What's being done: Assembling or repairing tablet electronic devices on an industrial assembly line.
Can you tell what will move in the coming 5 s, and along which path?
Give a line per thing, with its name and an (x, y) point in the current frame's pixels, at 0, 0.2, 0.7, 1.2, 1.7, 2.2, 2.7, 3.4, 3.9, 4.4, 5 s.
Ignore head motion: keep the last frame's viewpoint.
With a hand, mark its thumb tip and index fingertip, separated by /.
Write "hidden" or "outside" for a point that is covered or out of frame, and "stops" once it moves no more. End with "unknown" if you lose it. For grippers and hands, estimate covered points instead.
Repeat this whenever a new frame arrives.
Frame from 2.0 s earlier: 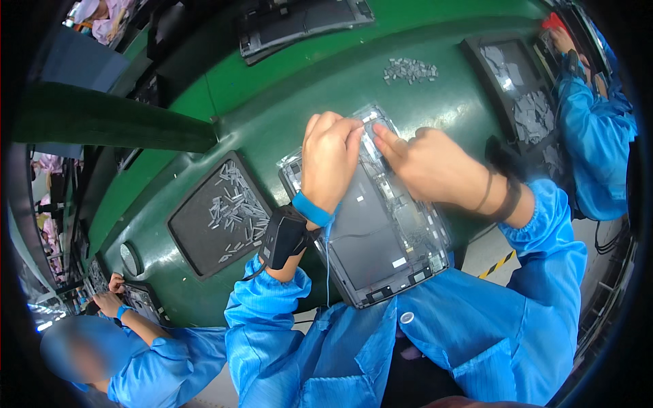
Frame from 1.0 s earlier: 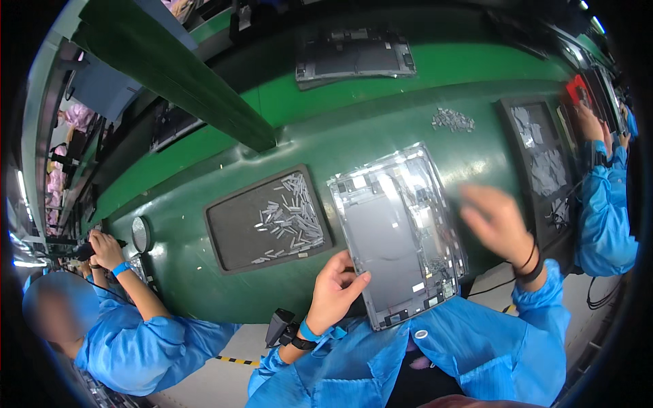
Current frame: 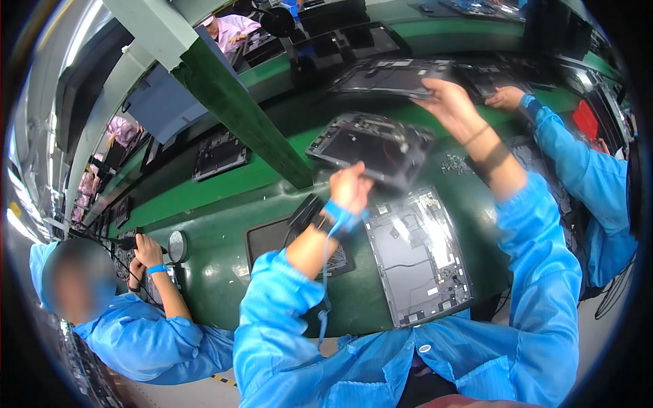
open tablet chassis: (369, 149) (349, 125) stops
open tablet chassis: (393, 79) (425, 88) (427, 198) (410, 265) stops
small flat gray cover plate: hidden hidden hidden hidden (430, 203) (430, 204) (438, 254) hidden hidden hidden hidden
left hand: (361, 160)/(363, 154) (357, 131)/(355, 131) (391, 199)/(386, 181) (380, 274)/(370, 245) (377, 282)/(360, 254) (380, 280)/(363, 252) (319, 261)/(320, 255) (315, 262)/(314, 258) (317, 264)/(316, 260) (321, 260)/(319, 259) (354, 261)/(350, 255)
right hand: (423, 79)/(419, 79) (466, 106)/(461, 100) (476, 242)/(476, 220) (443, 223)/(435, 207) (440, 229)/(431, 214) (437, 232)/(429, 222) (456, 258)/(453, 250) (450, 171)/(453, 169) (443, 202)/(441, 198) stops

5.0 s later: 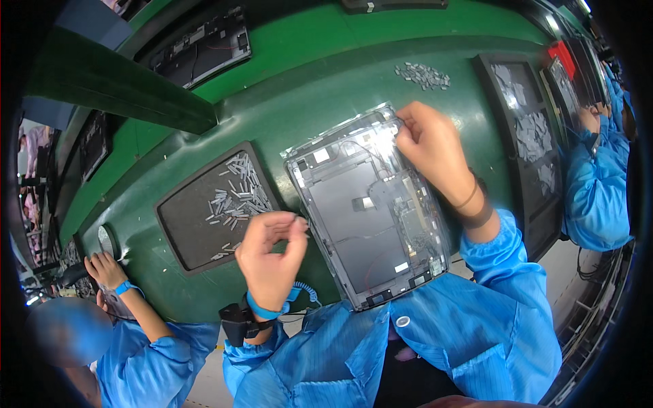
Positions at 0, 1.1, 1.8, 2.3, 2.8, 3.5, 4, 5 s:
left hand: (295, 225)/(288, 218) (372, 194)/(369, 175) (373, 129)/(372, 123) (369, 133)/(371, 126) (365, 134)/(368, 128) (372, 131)/(367, 132) (379, 208)/(365, 188) (394, 178)/(394, 161)
right hand: (404, 130)/(402, 118) (414, 138)/(402, 131) (390, 124)/(394, 116) (396, 125)/(401, 124) (396, 126)/(401, 123) (395, 125)/(397, 121) (402, 124)/(408, 121) (414, 172)/(411, 177)

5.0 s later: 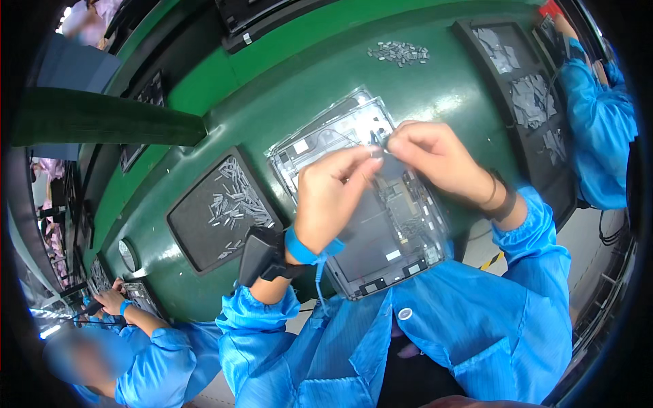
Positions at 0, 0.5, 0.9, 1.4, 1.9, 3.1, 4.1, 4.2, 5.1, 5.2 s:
open tablet chassis: (359, 201) (359, 201) (359, 201) (359, 201) (360, 204) (362, 198) outside outside outside outside
open tablet chassis on black foam tray: (269, 13) (269, 13) (269, 13) (269, 13) (269, 13) (269, 13) (269, 13) (269, 13) (201, 21) (203, 21)
small flat gray cover plate: (387, 163) (374, 140) (372, 119) (374, 114) (371, 120) (375, 119) hidden hidden hidden hidden
left hand: (373, 163)/(372, 146) (362, 127)/(363, 117) (348, 120)/(347, 104) (353, 115)/(348, 112) (344, 128)/(342, 114) (338, 249)/(320, 224) (248, 27)/(249, 27) (244, 32)/(242, 33) (207, 45)/(206, 62) (206, 42)/(201, 61)
right hand: (390, 154)/(391, 160) (410, 164)/(395, 151) (394, 148)/(388, 139) (397, 146)/(384, 130) (414, 127)/(388, 117) (387, 140)/(387, 103) outside outside outside outside

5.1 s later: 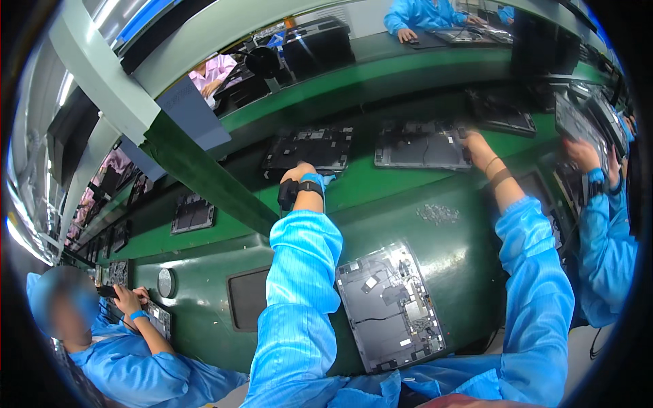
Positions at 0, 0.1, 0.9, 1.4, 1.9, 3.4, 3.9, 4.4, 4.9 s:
open tablet chassis: (423, 145) (420, 147) (397, 166) stops
open tablet chassis on black foam tray: (309, 150) (309, 150) (388, 314) (386, 323) stops
small flat gray cover plate: hidden hidden hidden (409, 272) (403, 301) (389, 292) stops
left hand: (302, 163)/(296, 176) (302, 161)/(293, 174) (346, 320)/(337, 300) (351, 333)/(334, 312) (294, 312)/(290, 301) (347, 314)/(349, 300) (352, 317)/(355, 306) (353, 318)/(355, 304) (374, 315)/(365, 285)
right hand: (461, 141)/(455, 135) (455, 141)/(449, 134) (427, 305)/(424, 280) (417, 285)/(409, 254) (423, 315)/(417, 292) (420, 260)/(422, 255) (424, 262)/(420, 254) (423, 258)/(417, 247) (399, 304)/(392, 296)

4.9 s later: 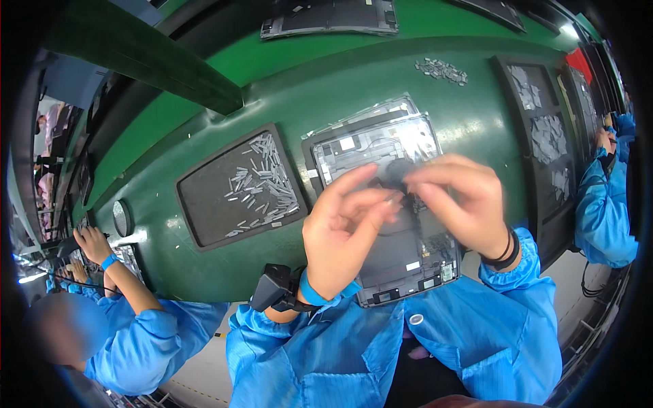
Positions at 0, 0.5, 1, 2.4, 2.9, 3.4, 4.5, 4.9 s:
small flat gray cover plate: (400, 171) (400, 171) hidden hidden (421, 170) (423, 173) (415, 174) (413, 135)
left hand: (383, 205)/(364, 160) (403, 191)/(418, 160) (395, 128)/(394, 122) (394, 160)/(386, 143) (401, 169)/(398, 157) (411, 170)/(409, 157) (420, 153)/(421, 160) (392, 125)/(399, 112)
right hand: (419, 189)/(410, 176) (430, 189)/(435, 180) (421, 130)/(428, 128) (439, 128)/(440, 120) (434, 174)/(431, 150) (435, 173)/(432, 157) (434, 197)/(434, 188) (431, 158)/(428, 145)

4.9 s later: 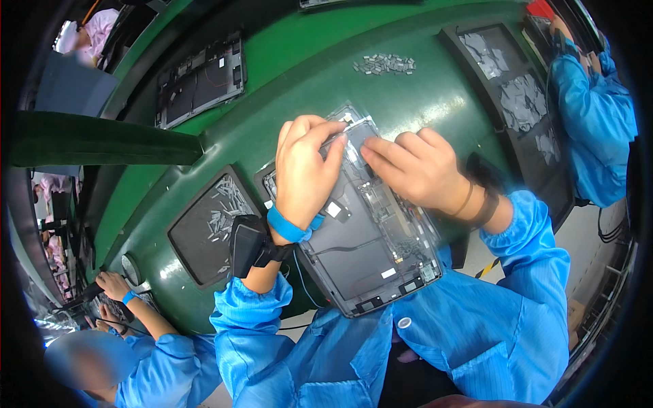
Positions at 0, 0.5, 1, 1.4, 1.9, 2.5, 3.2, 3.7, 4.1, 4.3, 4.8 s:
left hand: (337, 140)/(341, 124) (340, 137)/(343, 126) (340, 138)/(346, 126) (335, 147)/(339, 128) (340, 160)/(350, 140) (349, 165)/(353, 154) (345, 162)/(344, 153) (321, 151)/(318, 129) (338, 162)/(338, 148) (339, 163)/(337, 146) (344, 166)/(343, 151)
right hand: (383, 164)/(376, 152) (381, 168)/(369, 154) (378, 171)/(367, 159) (381, 170)/(374, 160) (383, 151)/(374, 134) (384, 137)/(379, 117) (376, 149)/(373, 132) (377, 176)/(365, 163) (381, 138)/(373, 114) (368, 133)/(371, 122) (370, 128)/(371, 122)

